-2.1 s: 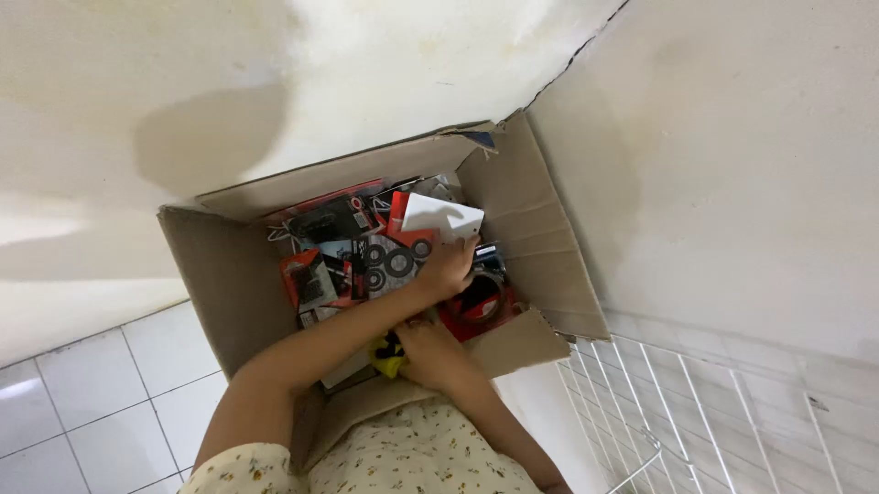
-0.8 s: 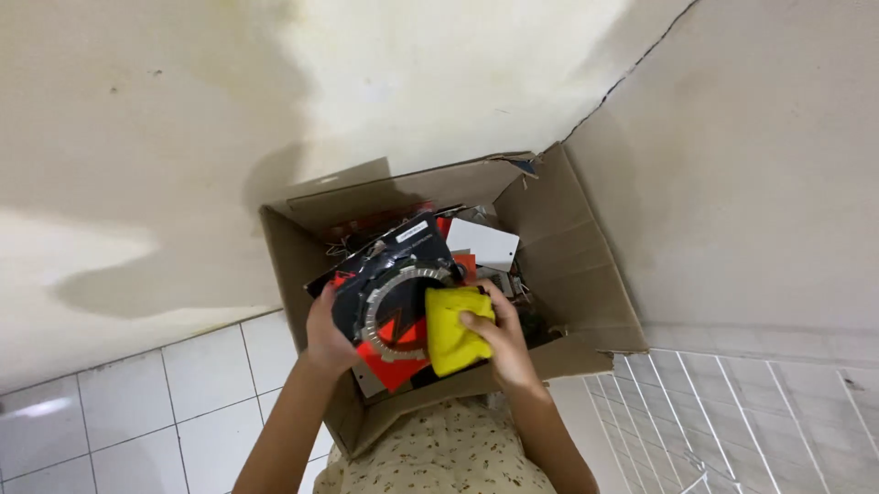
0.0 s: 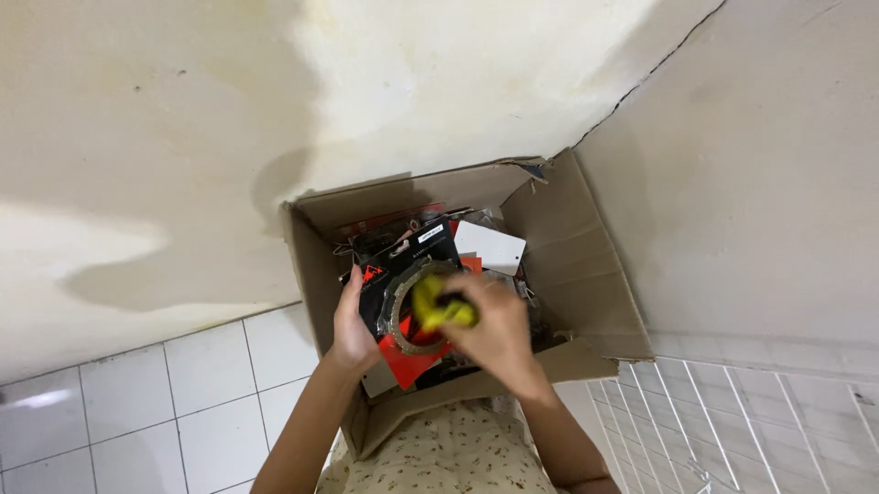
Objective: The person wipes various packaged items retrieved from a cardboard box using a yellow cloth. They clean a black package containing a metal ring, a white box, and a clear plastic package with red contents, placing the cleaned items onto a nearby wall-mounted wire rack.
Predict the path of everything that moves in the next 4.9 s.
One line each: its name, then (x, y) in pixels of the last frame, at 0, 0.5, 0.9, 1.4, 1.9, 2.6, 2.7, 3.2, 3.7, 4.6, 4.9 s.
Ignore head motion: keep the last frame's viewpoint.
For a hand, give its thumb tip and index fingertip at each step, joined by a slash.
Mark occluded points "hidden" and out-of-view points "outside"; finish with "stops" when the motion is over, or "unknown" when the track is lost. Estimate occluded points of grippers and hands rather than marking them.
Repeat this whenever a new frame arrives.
black and red package with metal ring: (413, 302) (414, 303) (414, 299) (424, 318) (424, 334) (425, 339) (423, 338) (422, 340) (426, 336) (426, 324) (401, 298)
yellow cloth: (441, 305) (436, 308) (445, 298) (461, 275) (448, 266) (392, 292) (392, 315) (416, 282) (405, 314) (466, 265) (471, 283)
left hand: (353, 266)/(404, 254) (357, 271)/(408, 264) (358, 270)/(398, 260) (359, 263)/(411, 237) (371, 265)/(419, 259) (363, 265)/(406, 282) (358, 260)/(413, 268) (363, 271)/(410, 281) (384, 266)/(422, 264) (349, 269)/(418, 253) (301, 270)/(365, 244)
right hand: (438, 315)/(445, 288) (428, 312)/(444, 290) (447, 307)/(455, 281) (479, 283)/(462, 264) (472, 279)/(450, 260) (423, 294)/(391, 280) (394, 321)/(375, 321) (447, 291)/(414, 284) (425, 314)/(395, 314) (481, 280)/(463, 249) (475, 293)/(471, 265)

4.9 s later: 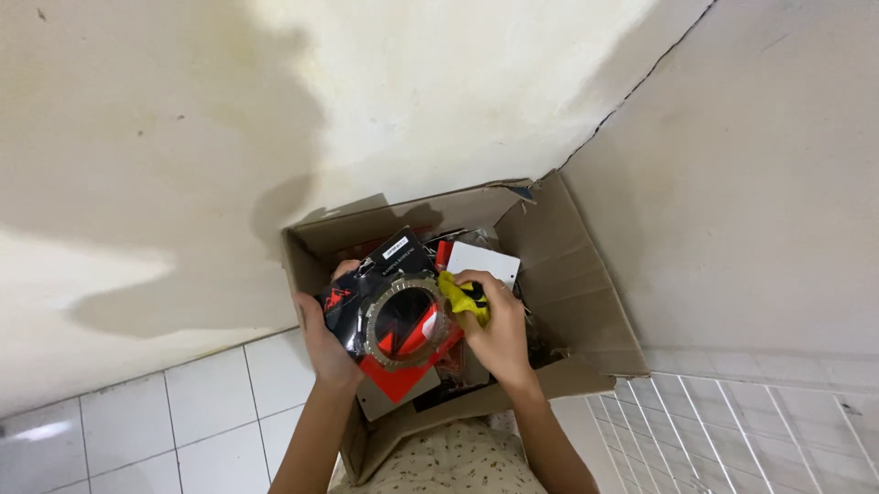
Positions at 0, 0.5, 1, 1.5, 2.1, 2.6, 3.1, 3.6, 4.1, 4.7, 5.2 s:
black and red package with metal ring: (394, 314) (386, 302) (383, 289) (396, 301) (394, 304) (395, 300) (396, 305) (402, 313) stops
yellow cloth: (463, 298) (465, 308) (391, 379) (429, 291) (426, 318) (411, 325) (422, 313) (406, 343) (438, 304) (430, 312) (418, 329)
left hand: (295, 290)/(358, 262) (278, 290)/(341, 262) (279, 301)/(329, 259) (299, 311)/(346, 274) (292, 303)/(343, 272) (296, 297)/(345, 267) (299, 292)/(350, 263) (303, 289)/(358, 264) (311, 287)/(363, 265) stops
right hand: (467, 307)/(462, 281) (465, 314)/(460, 288) (382, 387)/(391, 366) (428, 300)/(437, 270) (430, 327)/(451, 299) (408, 338)/(423, 311) (418, 310)/(435, 294) (418, 368)/(408, 331) (440, 312)/(449, 284) (425, 311)/(446, 282) (408, 332)/(421, 306)

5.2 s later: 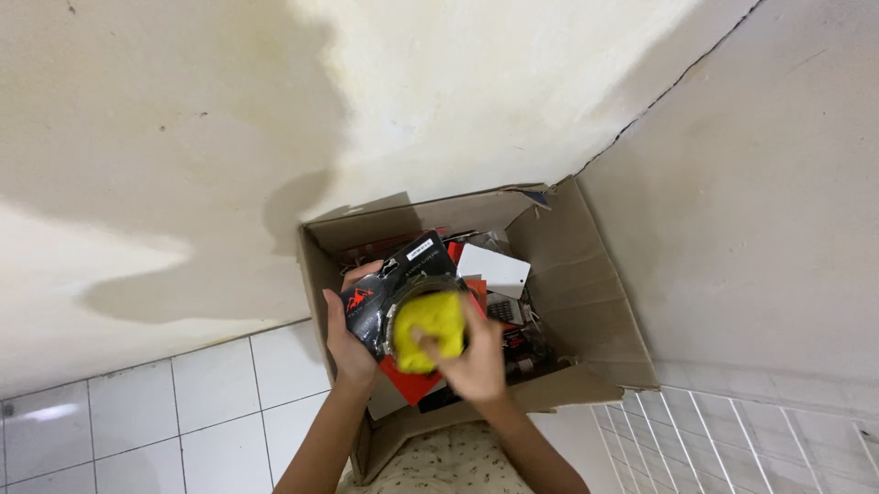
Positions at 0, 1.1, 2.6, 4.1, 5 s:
black and red package with metal ring: (415, 313) (431, 345) (434, 341) (422, 341) (419, 334)
yellow cloth: (427, 329) (419, 331) (522, 292) (471, 303) (471, 298)
left hand: (321, 289)/(374, 269) (369, 295)/(414, 311) (371, 286)/(412, 276) (371, 287)/(408, 280) (355, 282)/(394, 277)
right hand: (417, 332)/(431, 307) (425, 341)/(409, 322) (516, 295)/(543, 262) (473, 314)/(460, 276) (471, 306)/(464, 280)

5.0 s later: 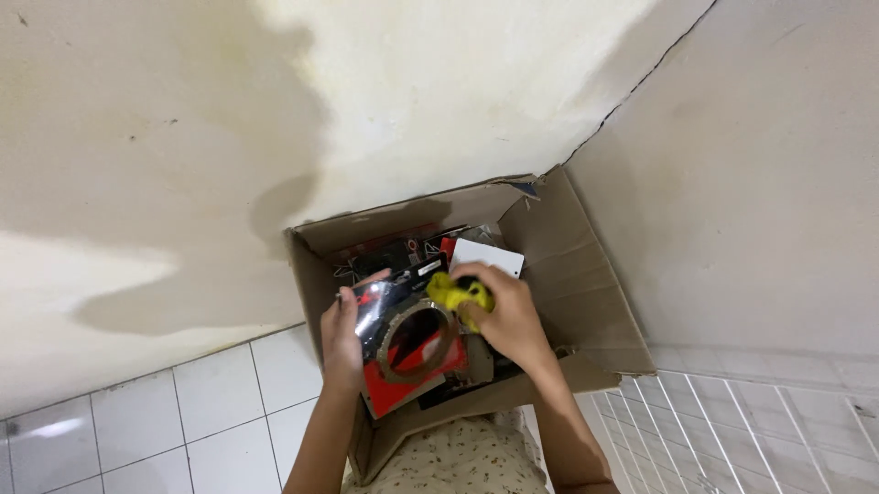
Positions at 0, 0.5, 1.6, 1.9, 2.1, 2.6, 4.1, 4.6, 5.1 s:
black and red package with metal ring: (411, 333) (396, 315) (379, 285) (396, 274) (393, 270) (405, 279) (410, 285) (415, 290) (414, 296)
yellow cloth: (460, 295) (468, 305) (395, 366) (389, 350) (396, 340) (444, 295) (424, 334) (408, 340) (411, 339)
left hand: (344, 285)/(383, 278) (310, 282)/(350, 264) (282, 303)/(315, 259) (316, 305)/(345, 262) (339, 306)/(363, 263) (315, 300)/(350, 263) (320, 294)/(351, 272) (322, 289)/(349, 267) (328, 288)/(359, 267)
right hand: (461, 304)/(452, 277) (474, 308)/(467, 282) (389, 371)/(394, 351) (385, 349)/(387, 332) (393, 329)/(396, 308) (449, 293)/(463, 281) (423, 346)/(424, 331) (412, 356)/(410, 338) (412, 358)/(411, 333)

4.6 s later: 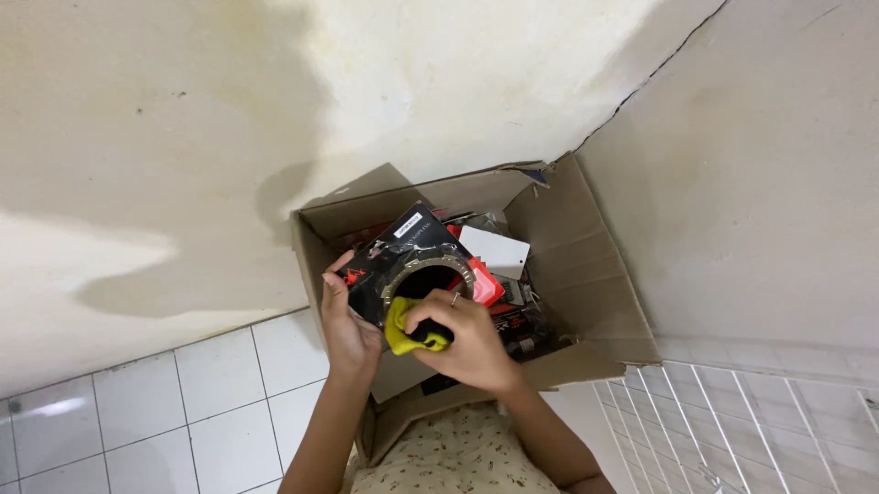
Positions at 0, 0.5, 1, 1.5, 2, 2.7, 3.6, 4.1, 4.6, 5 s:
black and red package with metal ring: (419, 279) (418, 285) (417, 291) (418, 254) (345, 317) (350, 275) (355, 271) (367, 275) (359, 272) (371, 275)
yellow cloth: (412, 328) (415, 327) (490, 341) (466, 327) (417, 397) (400, 351) (372, 385) (402, 327) (381, 344) (377, 341)
left hand: (325, 276)/(352, 255) (331, 275)/(362, 255) (330, 271)/(362, 254) (394, 285)/(359, 250) (316, 317)/(323, 250) (300, 326)/(337, 270) (292, 307)/(331, 263) (315, 307)/(360, 270) (311, 318)/(349, 275) (309, 316)/(335, 268)
right hand: (416, 344)/(414, 326) (415, 347)/(415, 321) (473, 304)/(478, 280) (471, 288)/(474, 285) (414, 368)/(416, 338) (406, 358)/(394, 331) (361, 406)/(362, 375) (399, 335)/(395, 314) (363, 362)/(372, 335) (367, 359)/(370, 330)

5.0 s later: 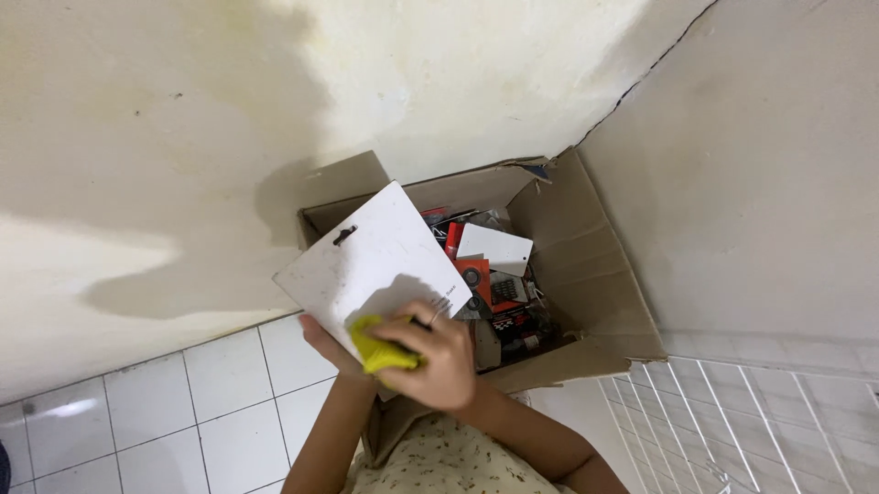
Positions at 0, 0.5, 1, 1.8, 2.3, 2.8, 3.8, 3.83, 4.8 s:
black and red package with metal ring: (374, 277) (345, 276) (364, 282) (404, 279) (376, 277) (352, 278) (359, 275) (363, 276) (370, 276)
yellow cloth: (380, 344) (455, 302) (466, 308) (367, 376) (403, 345) (459, 305) (446, 322) (446, 323) (447, 334)
left hand: (312, 320)/(338, 270) (274, 313)/(318, 244) (286, 295)/(342, 248) (326, 317)/(363, 339) (308, 311)/(361, 266) (280, 300)/(325, 248) (283, 280)/(338, 237) (288, 279)/(342, 238) (299, 285)/(348, 243)
right hand: (370, 362)/(373, 333) (452, 300)/(456, 275) (460, 300)/(462, 285) (349, 392)/(354, 364) (389, 351)/(400, 328) (460, 305)/(468, 281) (449, 342)/(427, 340) (449, 342)/(427, 339) (469, 338)/(451, 317)

